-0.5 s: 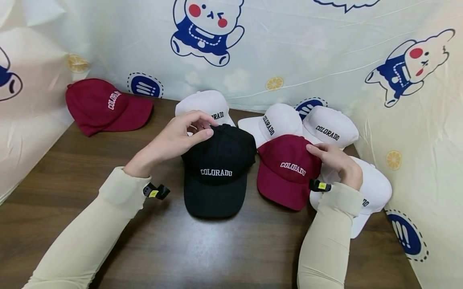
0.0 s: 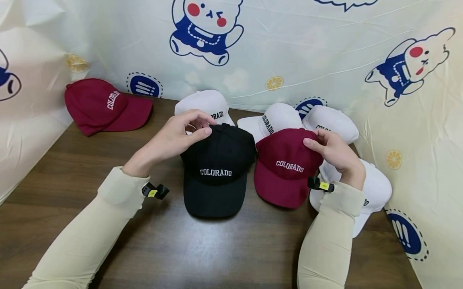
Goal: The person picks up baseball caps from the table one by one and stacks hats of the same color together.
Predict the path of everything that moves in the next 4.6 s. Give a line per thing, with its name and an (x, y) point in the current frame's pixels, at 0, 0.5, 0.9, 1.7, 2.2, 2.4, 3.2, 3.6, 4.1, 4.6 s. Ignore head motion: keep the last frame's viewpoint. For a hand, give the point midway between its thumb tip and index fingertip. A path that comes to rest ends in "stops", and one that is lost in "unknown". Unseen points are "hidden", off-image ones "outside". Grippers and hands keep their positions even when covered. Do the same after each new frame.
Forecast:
maroon baseball cap: (287, 167) (289, 150) (284, 139) (217, 162) (211, 172) (210, 175) (179, 167) (153, 158) (135, 152) (134, 155)
left hand: (205, 127) (200, 121) (194, 114) (192, 119) (191, 140) (187, 146) (150, 130) (123, 119) (110, 116) (111, 120)
right hand: (299, 142) (311, 128) (318, 118) (234, 131) (220, 140) (217, 142) (196, 140) (168, 129) (150, 125) (149, 127)

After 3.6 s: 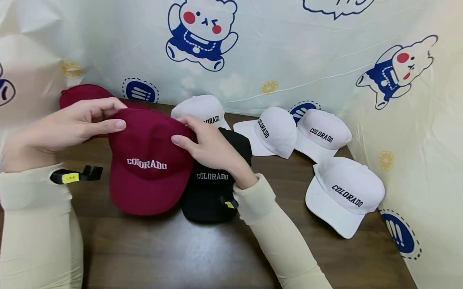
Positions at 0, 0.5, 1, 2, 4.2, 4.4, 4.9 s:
maroon baseball cap: (150, 161) (131, 156) (131, 159) (133, 159) (139, 158) stops
left hand: (120, 123) (106, 120) (108, 125) (108, 119) unknown
right hand: (165, 133) (147, 129) (146, 131) (149, 129) (173, 130) (173, 130) (176, 128)

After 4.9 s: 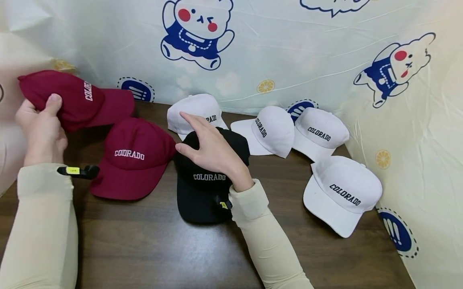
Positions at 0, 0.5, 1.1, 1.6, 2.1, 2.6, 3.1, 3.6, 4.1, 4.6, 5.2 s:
maroon baseball cap: hidden (82, 83) (122, 114) (133, 150) (134, 163) (133, 164) (118, 158) (125, 157) (124, 160) (121, 162) (116, 164)
right hand: (171, 128) (176, 121) (176, 117) (169, 122) (159, 136) (155, 138) (141, 131) (144, 131) (140, 142) (140, 145) (129, 146)

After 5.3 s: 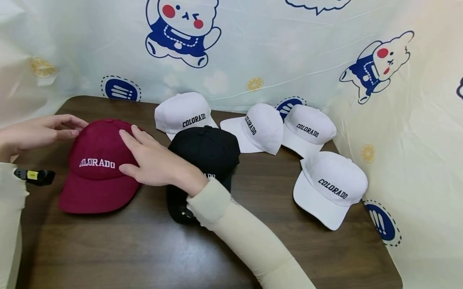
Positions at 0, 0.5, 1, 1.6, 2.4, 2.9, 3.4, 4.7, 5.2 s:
white baseball cap: (331, 189) (331, 189) (331, 189) (331, 189) (325, 190) (309, 182) (293, 181) (280, 174) (277, 174)
left hand: (76, 128) (90, 103) (186, 119) (263, 152) (280, 161) (280, 150) (281, 152) (267, 143) (261, 141)
right hand: (113, 148) (218, 136) (324, 132) (357, 155) (339, 169) (323, 159) (305, 157) (298, 151) (293, 149)

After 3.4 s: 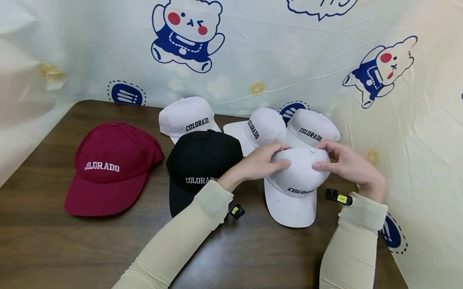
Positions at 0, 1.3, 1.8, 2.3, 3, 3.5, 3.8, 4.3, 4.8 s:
white baseball cap: (295, 185) (282, 178) stops
left hand: (284, 156) (269, 146) (264, 144) (266, 151) (264, 145) (254, 127) (247, 120) (242, 118) (241, 117)
right hand: (308, 160) (301, 155) (296, 153) (294, 154) (297, 150) (297, 133) (285, 127) (272, 135) (271, 125)

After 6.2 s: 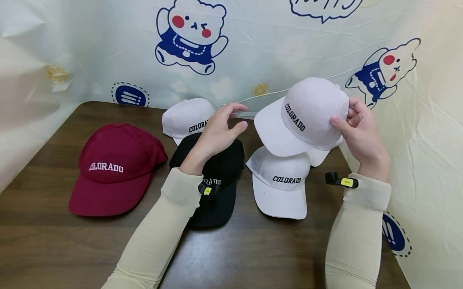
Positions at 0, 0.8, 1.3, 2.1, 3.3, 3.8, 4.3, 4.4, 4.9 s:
white baseball cap: (305, 117) (290, 156) (288, 170) (293, 184) (287, 182) stops
left hand: (240, 116) (249, 122) (265, 132) (272, 152) (271, 148) (269, 148) (265, 149) (265, 152) (264, 158)
right hand: (327, 112) (318, 147) (315, 156) (321, 160) (310, 158) (306, 159) (301, 159) stops

